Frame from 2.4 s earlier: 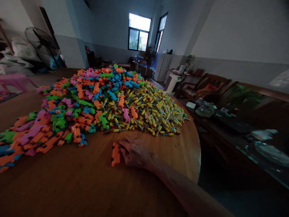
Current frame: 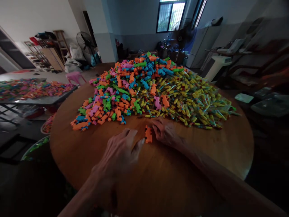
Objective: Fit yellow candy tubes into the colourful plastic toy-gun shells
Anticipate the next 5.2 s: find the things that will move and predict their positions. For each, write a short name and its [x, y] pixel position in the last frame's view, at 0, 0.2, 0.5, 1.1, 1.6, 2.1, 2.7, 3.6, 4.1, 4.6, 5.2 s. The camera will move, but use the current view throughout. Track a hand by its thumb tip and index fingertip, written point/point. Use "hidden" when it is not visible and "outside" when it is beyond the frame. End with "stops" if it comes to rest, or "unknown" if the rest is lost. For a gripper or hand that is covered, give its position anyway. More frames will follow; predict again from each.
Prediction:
orange toy-gun shell: [149, 134] [149, 134] [149, 127] [147, 129] [137, 134] [138, 134] [139, 134] [142, 134] [142, 135] [124, 138] [36, 167]
yellow candy tube: hidden hidden hidden [153, 126] [151, 131] [147, 134] [144, 135] hidden hidden [131, 139] [51, 156]
left hand: [142, 139]/[138, 137] [151, 135]/[142, 134] [148, 134]/[145, 132] [144, 131]/[145, 131] [132, 130]/[137, 124] [135, 138]/[141, 133] [135, 136]/[140, 135] [136, 137]/[142, 133] [137, 137]/[140, 134] [123, 140]/[124, 142] [95, 143]/[96, 136]
right hand: [154, 125]/[150, 123] [152, 122]/[150, 119] [152, 122]/[151, 120] [158, 132]/[154, 132] [157, 135]/[154, 136] [153, 139]/[148, 139] [152, 140]/[147, 140] [152, 142]/[147, 140] [150, 144]/[147, 144] [145, 142]/[144, 138] [122, 125]/[126, 124]

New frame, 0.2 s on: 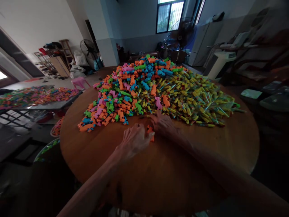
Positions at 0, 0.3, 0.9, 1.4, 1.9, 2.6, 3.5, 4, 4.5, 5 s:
orange toy-gun shell: [150, 133] [150, 127] [149, 129] [139, 134] [140, 134] [141, 134] [143, 134] [144, 134] [126, 138] [49, 164]
yellow candy tube: hidden hidden [154, 126] [152, 131] [148, 134] [146, 135] hidden hidden [133, 139] [62, 155]
left hand: [152, 134]/[144, 133] [149, 133]/[147, 132] [146, 131]/[147, 130] [134, 130]/[139, 124] [137, 138]/[143, 133] [137, 136]/[142, 135] [138, 137]/[143, 133] [139, 137]/[142, 134] [126, 140]/[127, 141] [100, 143]/[100, 137]
right hand: [153, 122]/[151, 119] [154, 122]/[152, 121] [159, 131]/[155, 131] [159, 134]/[156, 136] [154, 138]/[150, 139] [153, 140]/[148, 139] [154, 141]/[149, 140] [152, 143]/[149, 143] [146, 141]/[146, 138] [124, 126]/[128, 125]

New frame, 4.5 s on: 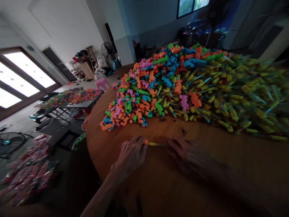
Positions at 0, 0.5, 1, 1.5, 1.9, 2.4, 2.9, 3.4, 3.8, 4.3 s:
orange toy-gun shell: [146, 142] [78, 162] hidden hidden hidden hidden hidden hidden hidden hidden
yellow candy tube: [154, 144] [87, 154] hidden hidden hidden hidden hidden hidden hidden hidden
blue toy-gun shell: [144, 122] [144, 121] [166, 141] [166, 142] [166, 139] [160, 148] [159, 146] [162, 142] [164, 139] [164, 140]
yellow candy tube: hidden hidden hidden hidden [179, 135] [178, 137] [177, 139] [174, 142] [172, 139] [170, 140]
left hand: [146, 144]/[146, 146] [119, 145]/[120, 138] [157, 144]/[164, 138] [164, 142]/[163, 145] [162, 138]/[162, 141] [153, 143]/[163, 134] [159, 153]/[163, 147] [168, 140]/[165, 142] [164, 141]/[165, 140] [162, 141]/[163, 142]
right hand: [170, 148]/[169, 144] [143, 128]/[148, 127] [171, 132]/[173, 131] unknown

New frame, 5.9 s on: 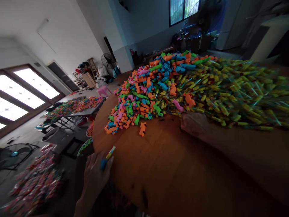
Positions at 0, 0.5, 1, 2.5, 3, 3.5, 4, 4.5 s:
orange toy-gun shell: [143, 129] [144, 127] [154, 138] [161, 149] [161, 140] [164, 141] stops
yellow candy tube: hidden [174, 134] [179, 136] [176, 146] [174, 141] [168, 139] hidden hidden
left hand: [110, 158]/[107, 154] [145, 131]/[143, 132] [156, 144]/[152, 136] [159, 140]/[157, 145] [161, 143]/[163, 137] [162, 144]/[165, 142] stops
right hand: [182, 120]/[183, 124] [183, 139]/[180, 136] [188, 144]/[175, 133] [182, 151]/[174, 146] [180, 144]/[173, 142] [175, 143]/[168, 142] [177, 144]/[169, 141] [177, 147]/[168, 144]

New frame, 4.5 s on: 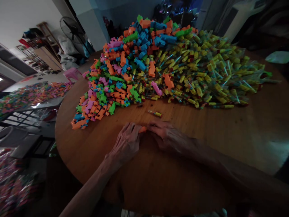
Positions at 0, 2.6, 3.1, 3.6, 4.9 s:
yellow candy tube: [156, 113] [159, 122] [147, 131] hidden hidden
green toy-gun shell: [112, 108] [120, 122] [139, 130] [140, 132] [133, 136]
left hand: [140, 133]/[143, 132] [120, 124]/[123, 119] [139, 129]/[140, 131] [140, 130]/[138, 134] [136, 137]/[132, 141]
right hand: [155, 134]/[146, 133] [161, 132]/[153, 130] [156, 137]/[148, 134] [154, 137]/[147, 133] unknown

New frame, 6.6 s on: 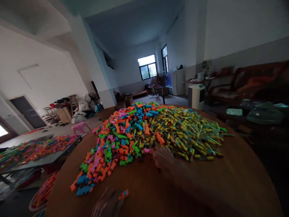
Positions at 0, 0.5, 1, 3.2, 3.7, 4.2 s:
orange toy-gun shell: [124, 195] [138, 188] [144, 183] [141, 196] [154, 196] [155, 195]
pink toy-gun shell: [148, 151] [157, 174] stops
left hand: [116, 154]/[119, 145] [135, 190]/[138, 188] [143, 185]/[145, 181] [134, 197]/[143, 192] [148, 197]/[151, 197] [152, 197]/[153, 198]
right hand: [156, 159]/[153, 160] [166, 171]/[164, 172] [165, 166]/[163, 165] unknown

